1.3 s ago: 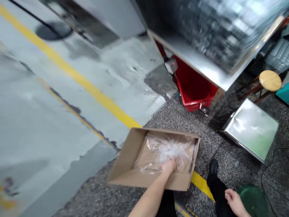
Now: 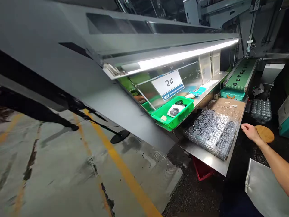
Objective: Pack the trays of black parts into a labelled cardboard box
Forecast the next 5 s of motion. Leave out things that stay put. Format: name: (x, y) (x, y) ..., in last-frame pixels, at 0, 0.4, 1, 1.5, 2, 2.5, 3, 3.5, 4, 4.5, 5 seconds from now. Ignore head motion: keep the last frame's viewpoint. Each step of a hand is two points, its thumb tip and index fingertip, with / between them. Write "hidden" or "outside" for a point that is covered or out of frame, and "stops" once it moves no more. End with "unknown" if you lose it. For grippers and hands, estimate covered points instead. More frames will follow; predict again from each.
strip of blue labels: (200, 91) (200, 91) (197, 90) (201, 89) (203, 90) (207, 86) (205, 90) (207, 91) (208, 87) (207, 81) (210, 80)
single blue label: hidden hidden hidden hidden hidden (206, 78) (219, 82) (220, 84) (221, 86) (232, 99) (235, 107)
white label sheet: (210, 84) (210, 84) (210, 84) (210, 84) (210, 84) (210, 84) (210, 84) (213, 79) (220, 77) (222, 84) (222, 84)
right hand: (243, 128)/(241, 129) (209, 92)/(209, 93) (202, 85)/(203, 85) (203, 85)/(204, 87) (206, 83)/(205, 84) (209, 76)/(208, 77) (220, 80)/(219, 79) (217, 86)/(213, 83) (221, 82)/(220, 82) (233, 95)/(232, 97) (236, 105)/(236, 107)

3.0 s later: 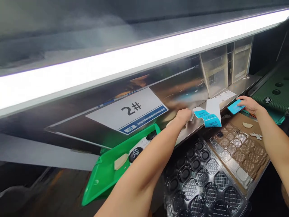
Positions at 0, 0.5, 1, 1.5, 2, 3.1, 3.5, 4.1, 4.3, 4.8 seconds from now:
strip of blue labels: (209, 115) (209, 121) (214, 111) (216, 99) (221, 98) (217, 102) stops
single blue label: (236, 107) (238, 110) (241, 112) (257, 141) (259, 160) (242, 149) (201, 163) (184, 172) (193, 169) outside
white label sheet: (225, 96) (228, 96) (238, 100) (236, 122) (236, 122) (236, 122) (228, 121) (230, 120) (229, 140) outside
left hand: (189, 116)/(190, 115) (195, 123)/(199, 112) (202, 109)/(199, 111) (207, 104)/(203, 102) (208, 107)/(207, 108) (238, 150)/(232, 140) (200, 159)/(196, 157) (185, 181)/(185, 182) (199, 183)/(197, 170) outside
right hand: (238, 105)/(237, 100) (233, 110)/(229, 100) (241, 105)/(240, 104) (261, 135)/(259, 135) (263, 159)/(262, 158) (248, 151)/(248, 149) (227, 131)/(226, 127) (237, 122)/(237, 121) (236, 147)/(241, 145) outside

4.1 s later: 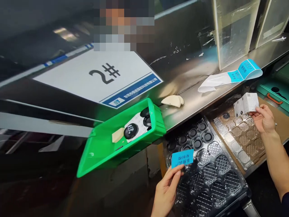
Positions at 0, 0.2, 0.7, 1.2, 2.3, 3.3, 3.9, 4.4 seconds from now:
single blue label: (182, 159) (193, 159) outside hidden hidden outside outside outside
white label sheet: (246, 104) (248, 138) outside hidden hidden hidden hidden hidden
left hand: (183, 171)/(183, 168) (198, 179)/(198, 158) outside outside unknown
right hand: (255, 107)/(256, 106) (255, 146)/(261, 142) outside outside unknown

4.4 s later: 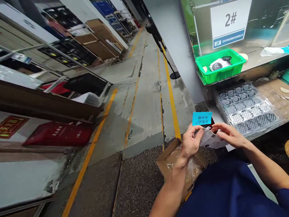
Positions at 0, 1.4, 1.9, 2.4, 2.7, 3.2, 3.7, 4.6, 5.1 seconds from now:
clear plastic liner bag: (187, 168) (187, 168) (187, 168) (187, 168) (187, 168) (187, 168) (187, 168) (182, 169) (180, 168)
single blue label: (202, 118) (187, 121) (191, 126) (172, 137) (109, 207) outside outside (169, 196) (184, 187)
white label sheet: (212, 139) (280, 55) hidden hidden hidden hidden hidden hidden hidden
single white printed label: hidden (194, 129) (200, 130) (182, 144) outside outside outside (199, 216) outside
left hand: (204, 129)/(204, 130) (190, 123)/(188, 125) (198, 127)/(195, 132) (177, 141)/(180, 140) outside/(129, 206) outside outside (183, 209)/(180, 198) (184, 194)/(183, 196)
right hand: (217, 134)/(211, 129) outside unknown

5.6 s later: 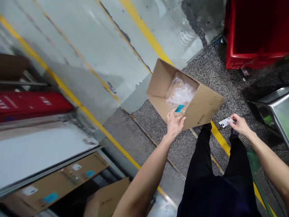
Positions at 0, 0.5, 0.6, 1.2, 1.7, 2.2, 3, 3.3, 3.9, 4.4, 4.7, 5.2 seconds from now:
open cardboard box: (185, 98) (179, 94) (179, 94) (177, 95) (177, 94) (177, 95) (176, 93) (174, 93) (171, 86) (173, 96) (176, 103) (175, 105)
clear plastic liner bag: (181, 92) (173, 89) (173, 88) (171, 86) (171, 87) (170, 87) (171, 85) (169, 86) (167, 84) (163, 87) hidden hidden
single blue label: (180, 108) (163, 101) (164, 101) (158, 98) (159, 97) (159, 98) (162, 98) (160, 99) (129, 110) (190, 126) (193, 122) (195, 117)
single white printed label: (226, 122) (204, 101) (205, 101) (201, 99) (201, 99) (202, 98) (202, 98) (202, 97) (193, 96) (194, 100) (196, 101) (196, 102)
left hand: (185, 119)/(183, 120) (170, 111)/(168, 112) (171, 111)/(168, 112) (166, 108)/(164, 109) (166, 108)/(164, 109) (167, 109)/(163, 110) (168, 111)/(164, 111) (167, 112)/(165, 111) (137, 117)/(136, 118) (188, 126)/(187, 126) (191, 123)/(192, 120) (194, 117)/(195, 115)
right hand: (229, 123)/(230, 121) (205, 98)/(207, 98) (205, 98)/(207, 98) (202, 96)/(204, 95) (202, 96)/(204, 96) (203, 95)/(205, 96) (206, 87)/(203, 95) (200, 102)/(198, 109) (182, 93)/(184, 74) (183, 98)/(183, 79) (182, 98)/(181, 82) (184, 98)/(192, 82)

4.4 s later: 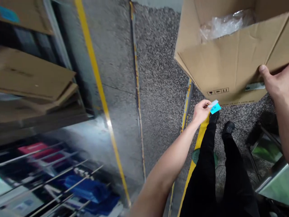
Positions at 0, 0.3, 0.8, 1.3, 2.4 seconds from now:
open cardboard box: (233, 51) (226, 65) (226, 66) (226, 63) (226, 63)
single blue label: (215, 108) (218, 105) (226, 102) (225, 100) (216, 97)
left hand: (212, 105)/(211, 104) (216, 105)/(220, 102) (227, 102)/(227, 100) (222, 101)/(224, 98) (218, 83)/(224, 81)
right hand: (262, 68)/outside (262, 67)/outside (269, 71)/outside (224, 99)/(226, 97) (217, 97)/(220, 98)

